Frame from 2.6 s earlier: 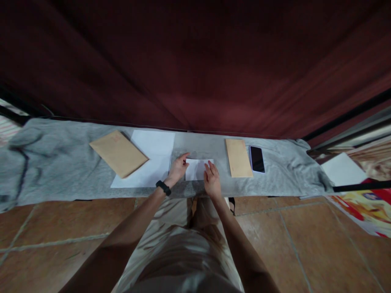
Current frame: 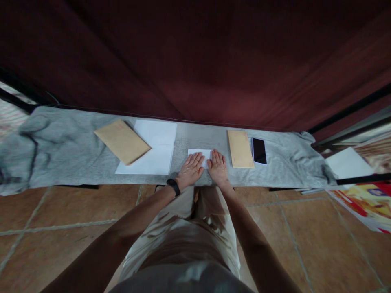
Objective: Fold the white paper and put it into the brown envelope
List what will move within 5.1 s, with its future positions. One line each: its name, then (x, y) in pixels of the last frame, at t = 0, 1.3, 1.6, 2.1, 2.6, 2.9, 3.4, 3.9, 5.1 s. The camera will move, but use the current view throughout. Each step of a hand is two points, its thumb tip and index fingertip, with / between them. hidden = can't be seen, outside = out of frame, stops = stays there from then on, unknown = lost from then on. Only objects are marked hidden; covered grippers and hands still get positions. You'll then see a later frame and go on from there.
left hand: (202, 168)/(204, 158) (201, 170)/(200, 158) (198, 170)/(195, 157) (195, 167)/(193, 155) (194, 163)/(192, 152) (194, 164)/(193, 152) (194, 164)/(192, 153) (194, 165)/(194, 154) (191, 162)/(193, 153)
right hand: (209, 161)/(212, 152) (206, 162)/(209, 153) (208, 163)/(212, 153) (210, 163)/(214, 154) (210, 164)/(214, 154) (207, 166)/(208, 156) (203, 171)/(203, 161) (204, 166)/(205, 158) (216, 162)/(214, 157)

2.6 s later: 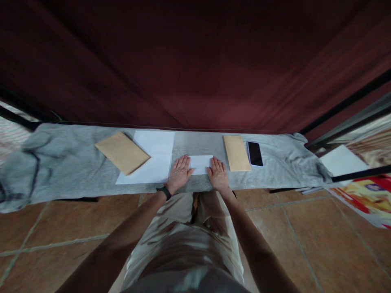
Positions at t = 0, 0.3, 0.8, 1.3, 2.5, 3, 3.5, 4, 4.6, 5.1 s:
left hand: (193, 169)/(190, 158) (193, 170)/(191, 158) (192, 171)/(190, 159) (193, 171)/(192, 161) (190, 169)/(191, 159) (189, 166)/(190, 158) (190, 164)/(189, 155) (190, 164)/(189, 153) (188, 163)/(187, 151) (199, 167)/(195, 157)
right hand: (208, 169)/(211, 159) (205, 171)/(206, 161) (202, 176)/(202, 167) (203, 172)/(203, 163) (214, 168)/(212, 162) (214, 166)/(213, 163) (203, 165)/(202, 156) stops

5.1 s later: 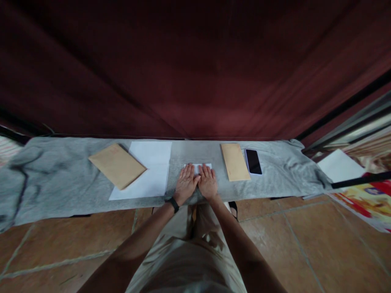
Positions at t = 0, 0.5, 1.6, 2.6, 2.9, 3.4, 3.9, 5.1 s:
folded white paper: (197, 172) (198, 173) (201, 164) (198, 172) (198, 180) (195, 178) (193, 179) (205, 170)
left hand: (197, 178)/(193, 167) (191, 179)/(187, 168) (189, 174)/(193, 173) (193, 184)/(193, 179) (188, 185)/(189, 181) (186, 179)/(187, 176) (187, 178)/(185, 179) (192, 177)/(190, 174)
right hand: (199, 177)/(200, 167) (207, 177)/(211, 167) (220, 177)/(223, 169) (203, 182)/(202, 180) (211, 179)/(210, 179) (207, 179)/(206, 170) (201, 178)/(202, 168) (208, 176)/(208, 173)

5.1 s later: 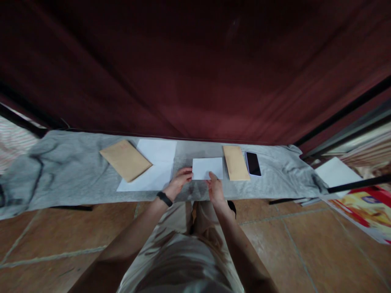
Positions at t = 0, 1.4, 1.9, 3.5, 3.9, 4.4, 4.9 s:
left hand: (195, 174)/(193, 172) (197, 185)/(205, 180) (142, 170)/(128, 165) (137, 175)/(133, 176) (136, 175)/(133, 176) stops
right hand: (210, 173)/(210, 171) (215, 179)/(213, 171) stops

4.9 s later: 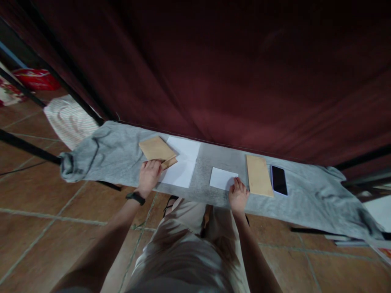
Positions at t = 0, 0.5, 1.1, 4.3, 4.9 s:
brown envelope: (158, 151) (186, 167) (191, 185) (205, 248) (204, 245)
left hand: (162, 167)/(163, 167) (193, 189)/(198, 188) (194, 202)/(203, 179) (196, 250)/(220, 236) (197, 258)/(221, 238)
right hand: (234, 187)/(234, 179) (211, 178)/(207, 176) (215, 195)/(210, 190) unknown

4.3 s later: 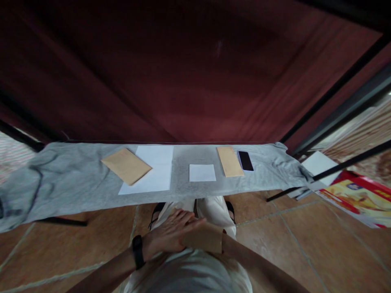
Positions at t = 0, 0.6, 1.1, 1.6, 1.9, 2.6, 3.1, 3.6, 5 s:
folded white paper: (202, 173) (202, 173) (202, 173) (202, 173) (202, 172) (206, 169) (209, 173) (206, 179) (202, 182)
brown envelope: (192, 235) (192, 234) (178, 205) (176, 186) (171, 182) (169, 181) (168, 182) (168, 184) (184, 181)
left hand: (186, 243)/(204, 220) (189, 250)/(206, 222) (180, 215)/(190, 196) (179, 196)/(170, 173) (177, 192)/(171, 170) (176, 190)/(173, 168) (178, 190)/(175, 170) (177, 191)/(178, 172) (189, 190)/(190, 170)

